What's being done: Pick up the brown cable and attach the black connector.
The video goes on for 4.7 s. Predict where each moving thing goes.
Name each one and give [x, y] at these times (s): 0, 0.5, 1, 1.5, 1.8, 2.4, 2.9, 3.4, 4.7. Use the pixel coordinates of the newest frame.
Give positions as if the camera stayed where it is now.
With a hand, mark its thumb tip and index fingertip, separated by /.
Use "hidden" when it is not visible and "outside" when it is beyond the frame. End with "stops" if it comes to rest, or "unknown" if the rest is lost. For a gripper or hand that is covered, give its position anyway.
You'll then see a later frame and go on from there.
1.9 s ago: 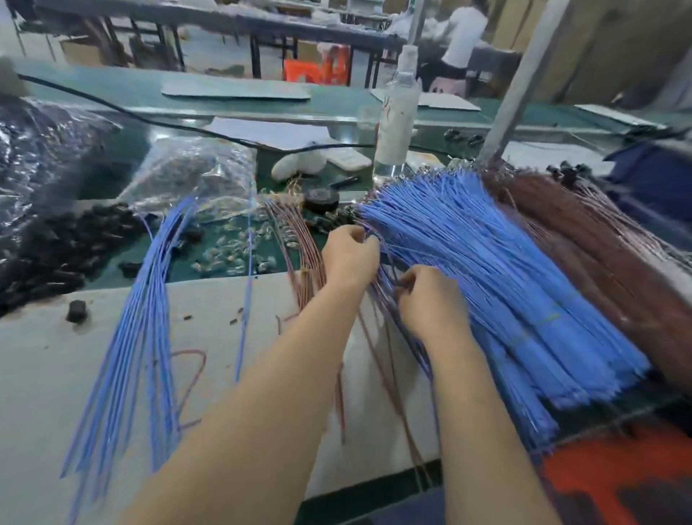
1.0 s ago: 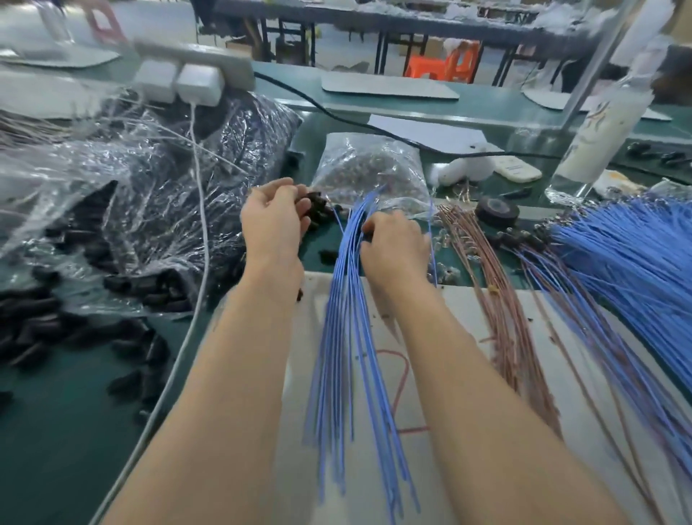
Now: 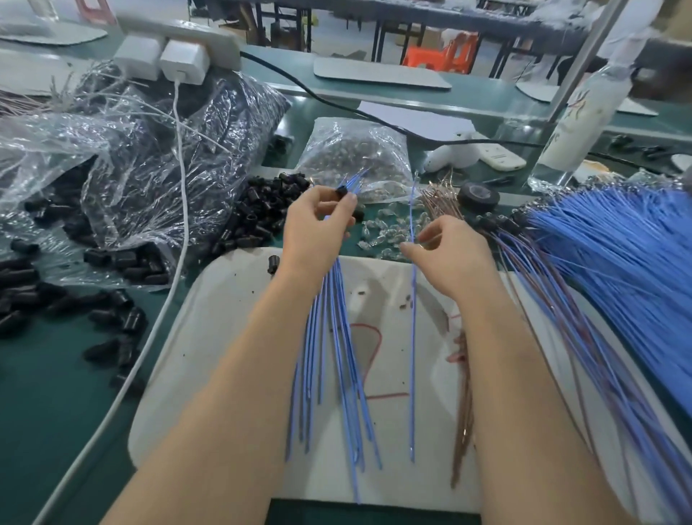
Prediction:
black connector: [342, 192] [373, 223] [412, 234] [392, 238] [373, 226] [365, 222] [362, 220] [380, 222] [352, 199]
blue cable: [412, 325] [432, 332] [479, 197] [472, 201] [477, 196] [476, 183] [482, 179] [467, 191] [303, 427]
left hand: [353, 197]/[351, 200] [373, 228]/[381, 217] [418, 248]/[422, 245] [395, 248]/[395, 238] [375, 230]/[376, 216] [365, 227]/[372, 213] [363, 225]/[369, 212] [379, 226]/[381, 204] [354, 211]/[358, 210]
right hand: [400, 241]/[418, 239] [425, 231]/[423, 218] [464, 200]/[459, 198] [446, 202]/[447, 202] [430, 206]/[426, 204] [433, 192]/[427, 192] [432, 190]/[425, 189] [427, 192]/[417, 195] [283, 328]/[262, 324]

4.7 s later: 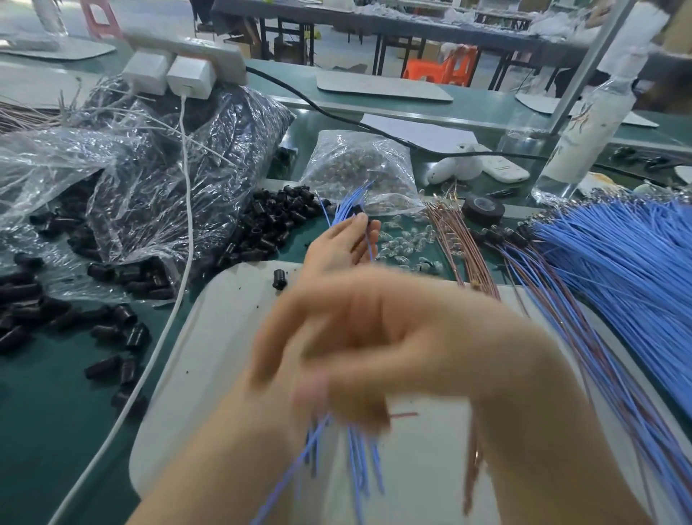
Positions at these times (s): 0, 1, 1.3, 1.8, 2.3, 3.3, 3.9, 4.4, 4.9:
black connector: [358, 211] [377, 216] [382, 219] [394, 225] [388, 223] [391, 225] [391, 223] [396, 222] [374, 215]
blue cable: [308, 446] [377, 379] [378, 377] [378, 375] [378, 375] [385, 379] [387, 378] [383, 378] [391, 382]
left hand: [360, 224]/[364, 223] [385, 222]/[377, 221] [389, 223]/[382, 223] [403, 234]/[394, 233] [398, 232]/[390, 233] [399, 234]/[393, 231] [400, 234]/[392, 230] [401, 234]/[398, 224] [382, 220]/[383, 222]
right hand: [291, 349]/[271, 345] [375, 260]/[373, 268] [374, 261]/[375, 271] [387, 248]/[377, 257] [383, 254]/[377, 263] [389, 246]/[387, 256] [389, 248]/[388, 256] [390, 242]/[384, 246] [382, 251]/[381, 259]

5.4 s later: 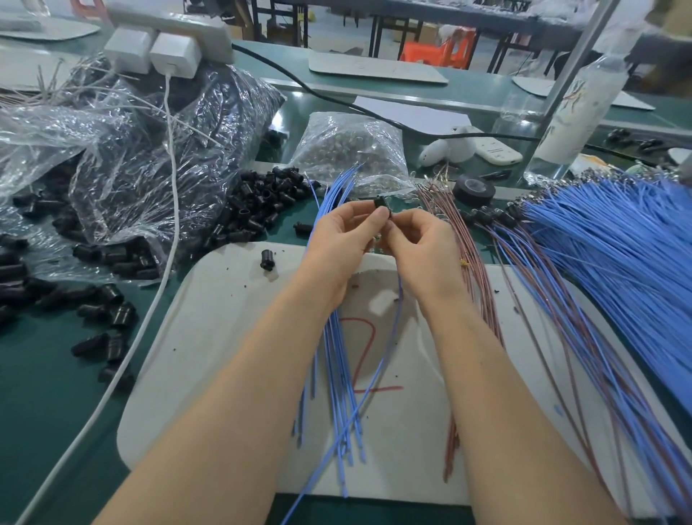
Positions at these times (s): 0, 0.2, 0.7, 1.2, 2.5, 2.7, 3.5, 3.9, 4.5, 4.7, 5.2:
black connector: [381, 203] [378, 205] [378, 203] [390, 214] [401, 219] [403, 220] [334, 175] [327, 197] [373, 209] [412, 227] [408, 235]
blue cable: [385, 357] [385, 357] [384, 356] [371, 352] [356, 348] [357, 347] [439, 334] [307, 352] [347, 354] [385, 371] [371, 373]
brown cable: hidden hidden hidden hidden hidden hidden hidden [461, 319] [470, 314] [443, 301] [499, 204]
left hand: [384, 212]/[383, 209] [383, 213]/[384, 207] [387, 213]/[386, 207] [390, 223]/[396, 211] [398, 233]/[406, 219] [402, 234]/[409, 219] [346, 175]/[344, 176] [329, 186]/[337, 196] [376, 210]/[382, 207] [415, 240]/[418, 232] [413, 244]/[420, 241]
right hand: [377, 218]/[376, 226] [375, 222]/[376, 228] [378, 223]/[375, 233] [388, 232]/[384, 233] [396, 233]/[394, 238] [400, 236]/[398, 239] [418, 227]/[442, 225] [457, 249]/[457, 241] [472, 212]/[469, 213] [488, 186]/[489, 187] [402, 224]/[396, 235]

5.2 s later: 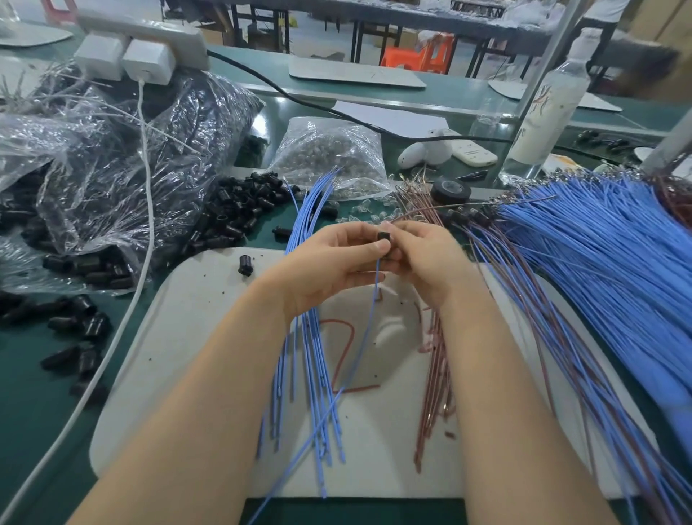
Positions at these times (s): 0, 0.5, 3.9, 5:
black connector: [384, 237] [364, 234] hidden [343, 203]
blue cable: [351, 373] [323, 372] hidden [312, 352]
brown cable: [470, 205] [505, 180] [355, 362] [363, 362]
left hand: [389, 246]/[395, 242] [368, 241]/[369, 234] unknown
right hand: [379, 226]/[373, 237] [470, 183]/[457, 188] [335, 259]/[337, 273] [336, 250]/[337, 261]

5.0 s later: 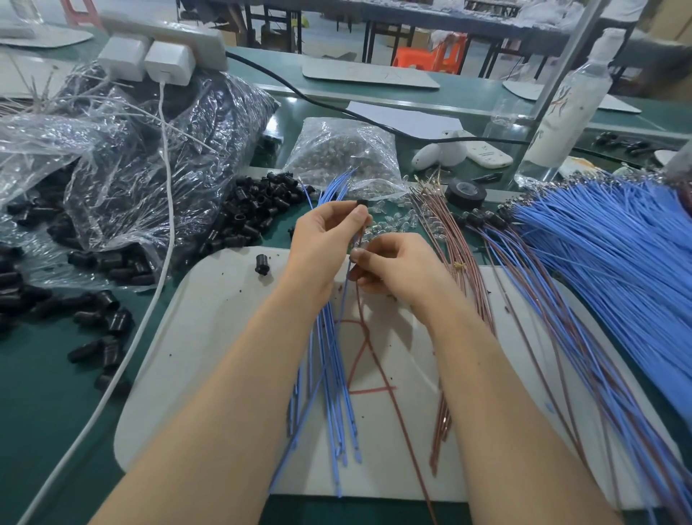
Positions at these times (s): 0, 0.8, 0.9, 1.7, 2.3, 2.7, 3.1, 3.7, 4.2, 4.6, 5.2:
black connector: [361, 205] [345, 202] [347, 203] [362, 215] [370, 219] [361, 222] [367, 220] [369, 229] [372, 229] [384, 238] [378, 232]
blue cable: [328, 352] [324, 347] [322, 344] [319, 355] [326, 362] [322, 365] [320, 364] [318, 365] [316, 373] stops
brown cable: [378, 363] [353, 353] [353, 349] [352, 350] [353, 356] [340, 365] [333, 370] [330, 376] [322, 410] [314, 407] [310, 404]
small clear bulb: hidden hidden hidden hidden [377, 215] [370, 222] [375, 220] [381, 215] [384, 226] [394, 235] [389, 228]
left hand: [359, 207]/[362, 211] [347, 208]/[348, 196] [347, 210]/[351, 196] [361, 224]/[368, 209] [372, 232]/[371, 214] [347, 229]/[356, 231] [359, 233]/[372, 224] [360, 231]/[369, 227] [362, 228]/[368, 226] [385, 243]/[390, 230] [378, 238]/[384, 232]
right hand: [352, 251]/[353, 262] [420, 212]/[414, 210] [412, 218]/[410, 210] [412, 224]/[417, 211] [371, 221]/[380, 214] [361, 226]/[364, 213] [365, 222]/[368, 216] [387, 217]/[380, 205] [391, 220]/[380, 215] [398, 234]/[389, 228] [387, 222]/[387, 224]

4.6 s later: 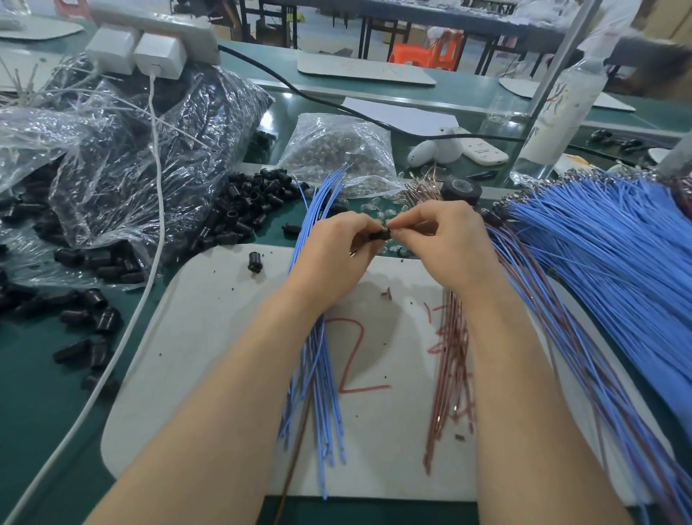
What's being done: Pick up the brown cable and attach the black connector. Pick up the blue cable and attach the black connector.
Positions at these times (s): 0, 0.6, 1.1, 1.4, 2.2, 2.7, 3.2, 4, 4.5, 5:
black connector: [378, 235] [372, 229] outside [496, 115] hidden hidden hidden hidden hidden hidden
blue cable: [305, 373] [305, 370] [446, 299] [549, 311] [604, 382] hidden hidden hidden hidden hidden
brown cable: [307, 406] [303, 402] [375, 281] [539, 309] hidden hidden hidden hidden hidden hidden
small clear bulb: [388, 232] [383, 225] outside [495, 107] hidden hidden hidden hidden hidden hidden
black connector: hidden hidden hidden hidden hidden hidden [374, 201] [304, 189] [310, 203] [324, 200]
blue cable: hidden hidden hidden hidden hidden hidden hidden [354, 320] [332, 321] [485, 270]
left hand: [379, 239]/[384, 227] [372, 235]/[378, 229] [404, 9]/[398, 19] [515, 114]/[501, 129] [496, 192]/[510, 181] [233, 180]/[237, 162] [385, 209]/[379, 203] [313, 193]/[305, 191] [321, 206]/[317, 205] [330, 203]/[324, 205]
right hand: [392, 231]/[383, 225] [382, 219]/[381, 221] [440, 174]/[405, 192] [609, 231]/[588, 255] [501, 239]/[497, 246] [298, 232]/[285, 218] [384, 187]/[389, 187] [330, 257]/[330, 271] [318, 265]/[329, 270] [409, 197]/[390, 191]

